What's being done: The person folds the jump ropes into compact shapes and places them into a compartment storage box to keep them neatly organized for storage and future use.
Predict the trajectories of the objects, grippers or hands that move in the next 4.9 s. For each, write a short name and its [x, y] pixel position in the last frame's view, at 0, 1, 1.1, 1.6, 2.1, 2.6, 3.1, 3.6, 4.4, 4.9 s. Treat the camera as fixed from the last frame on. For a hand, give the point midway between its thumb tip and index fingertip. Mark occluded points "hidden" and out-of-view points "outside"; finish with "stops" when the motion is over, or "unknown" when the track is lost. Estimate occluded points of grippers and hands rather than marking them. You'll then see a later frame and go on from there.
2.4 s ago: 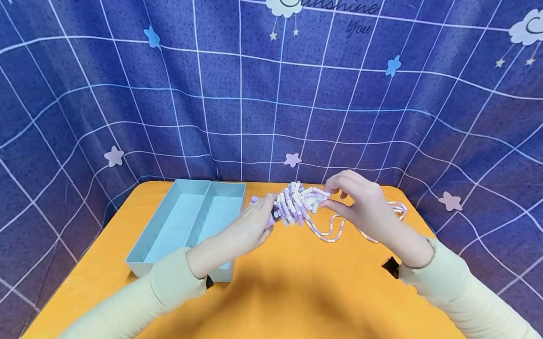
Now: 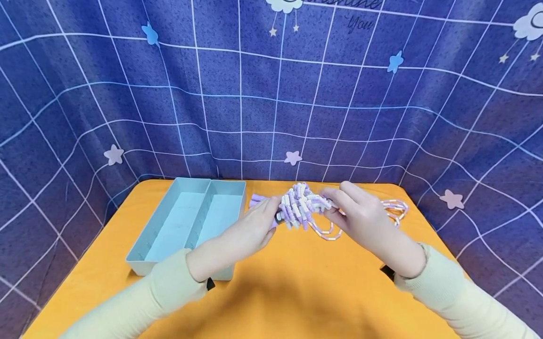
purple and white beaded jump rope: [296, 206] [296, 205] [297, 205] [292, 205] [271, 197] [228, 180] [197, 184] [189, 199] [183, 212] [183, 211]
purple and white beaded jump rope: [330, 234] [330, 234] [330, 234] [330, 234] [330, 234] [330, 234] [330, 234] [287, 203] [278, 208] [285, 210]
left hand: [273, 212] [272, 208] [271, 207] [265, 209] [248, 202] [209, 191] [180, 197] [172, 211] [172, 224] [173, 219]
right hand: [319, 198] [325, 215] [327, 214] [324, 212] [316, 198] [304, 189] [285, 191] [277, 200] [275, 213] [281, 212]

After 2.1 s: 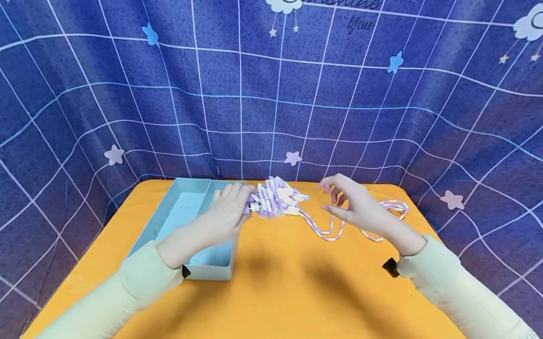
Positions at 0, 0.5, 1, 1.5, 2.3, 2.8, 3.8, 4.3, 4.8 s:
purple and white beaded jump rope: [270, 198] [227, 181] [197, 184] [188, 199] [183, 212] [183, 211] [177, 219] stops
purple and white beaded jump rope: [327, 234] [327, 234] [327, 234] [286, 204] [277, 209] [284, 211] [295, 197] [303, 208] [302, 206]
left hand: [247, 202] [209, 191] [180, 197] [172, 211] [172, 224] [173, 219] [264, 198] [279, 194] [272, 195]
right hand: [315, 199] [304, 190] [284, 191] [277, 201] [275, 213] [281, 213] [292, 189] [292, 197] [295, 200]

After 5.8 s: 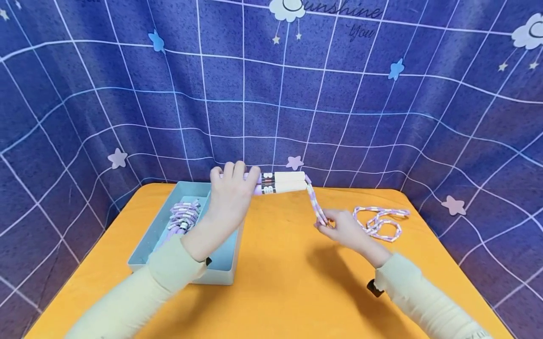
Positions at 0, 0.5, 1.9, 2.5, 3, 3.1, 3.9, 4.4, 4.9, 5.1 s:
purple and white beaded jump rope: [287, 183] [267, 168] [288, 188] [309, 213] [320, 222] [321, 222] [313, 215] [306, 204] [293, 188] [287, 186]
left hand: [244, 173] [226, 163] [248, 182] [276, 198] [296, 202] [299, 204] [285, 201] [275, 190] [262, 181] [256, 178]
right hand: [313, 226] [324, 238] [315, 194] [310, 165] [313, 153] [313, 153] [320, 180] [315, 209] [310, 238] [309, 242]

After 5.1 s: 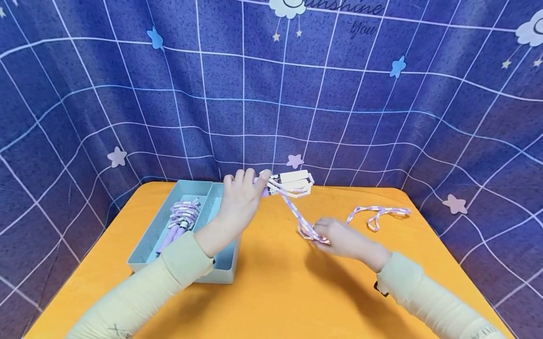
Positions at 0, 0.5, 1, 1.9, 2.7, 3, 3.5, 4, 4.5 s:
purple and white beaded jump rope: [287, 185] [274, 177] [280, 183] [312, 217] [322, 242] [320, 238] [302, 202] [288, 184] [270, 169]
left hand: [256, 177] [247, 173] [252, 178] [286, 206] [301, 224] [296, 219] [275, 195] [258, 183] [241, 171]
right hand: [309, 241] [316, 232] [317, 199] [311, 170] [319, 166] [322, 173] [318, 192] [319, 208] [325, 219]

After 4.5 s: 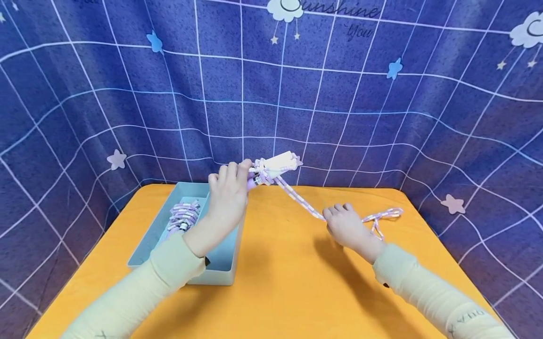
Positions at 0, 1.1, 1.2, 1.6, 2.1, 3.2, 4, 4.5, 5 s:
purple and white beaded jump rope: [269, 170] [261, 176] [262, 179] [270, 190] [288, 202] [324, 256] [319, 267] [306, 244] [293, 215]
left hand: [240, 172] [237, 177] [238, 179] [248, 185] [264, 194] [303, 235] [301, 246] [288, 228] [270, 206]
right hand: [324, 219] [317, 194] [316, 190] [315, 175] [306, 166] [312, 151] [323, 167] [324, 183] [323, 201]

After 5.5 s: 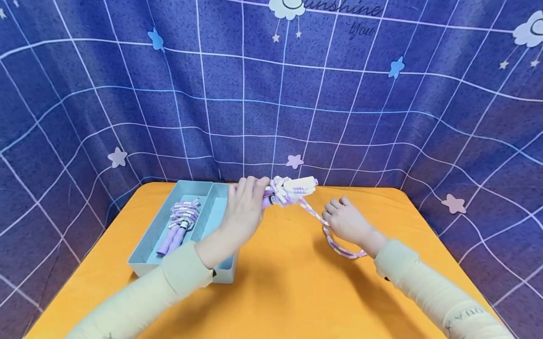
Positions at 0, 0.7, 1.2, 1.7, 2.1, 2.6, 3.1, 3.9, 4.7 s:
purple and white beaded jump rope: [283, 190] [269, 183] [265, 186] [274, 195] [289, 207] [305, 223] [321, 239] [315, 248] [299, 224]
left hand: [257, 189] [244, 181] [241, 183] [252, 189] [266, 199] [283, 211] [299, 223] [297, 232] [278, 214]
right hand: [320, 220] [316, 223] [315, 207] [313, 184] [313, 167] [319, 153] [323, 150] [325, 171] [326, 193]

